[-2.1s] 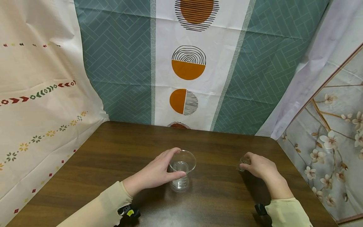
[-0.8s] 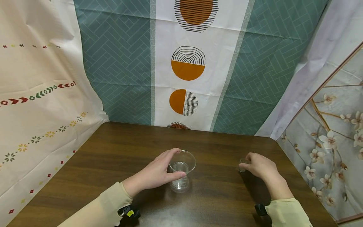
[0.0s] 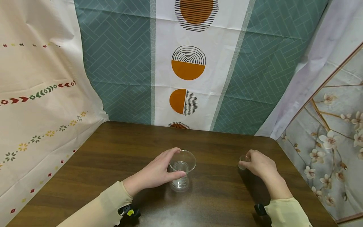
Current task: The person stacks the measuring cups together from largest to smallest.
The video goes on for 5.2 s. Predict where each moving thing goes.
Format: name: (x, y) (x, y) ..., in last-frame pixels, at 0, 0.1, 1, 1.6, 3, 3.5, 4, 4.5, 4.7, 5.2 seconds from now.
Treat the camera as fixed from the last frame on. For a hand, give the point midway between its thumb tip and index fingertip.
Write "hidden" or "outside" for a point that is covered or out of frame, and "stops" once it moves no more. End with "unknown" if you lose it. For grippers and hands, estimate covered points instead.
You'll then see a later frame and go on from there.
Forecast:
small clear glass measuring cup: (243, 163) (243, 162) (238, 157) (233, 155) (216, 147) (210, 144) (202, 142) (198, 144) (196, 144) (193, 147)
right hand: (242, 162) (242, 161) (236, 156) (231, 155) (214, 148) (209, 145) (201, 144) (197, 143) (195, 144) (191, 148)

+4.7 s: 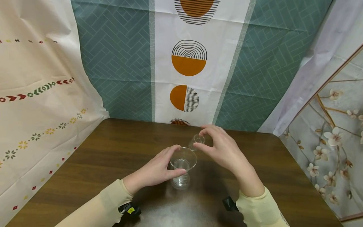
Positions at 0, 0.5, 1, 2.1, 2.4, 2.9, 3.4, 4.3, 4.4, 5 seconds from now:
small clear glass measuring cup: (197, 143) (194, 146) (189, 150) (183, 158) (183, 159) (183, 161) (182, 162) (182, 165) (182, 165) (181, 168)
right hand: (195, 142) (192, 146) (187, 150) (180, 159) (180, 160) (180, 161) (180, 162) stops

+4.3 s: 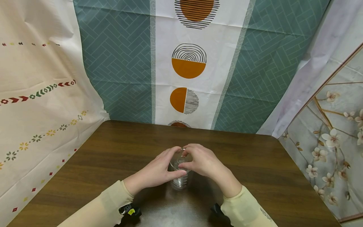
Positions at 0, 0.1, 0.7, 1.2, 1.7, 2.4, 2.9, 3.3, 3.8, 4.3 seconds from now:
small clear glass measuring cup: (182, 166) (182, 166) (181, 169) (181, 172) (181, 179) stops
right hand: (179, 164) (179, 164) (179, 166) (179, 165) (180, 165) (182, 161) (184, 159) (185, 158) (187, 156) (192, 154)

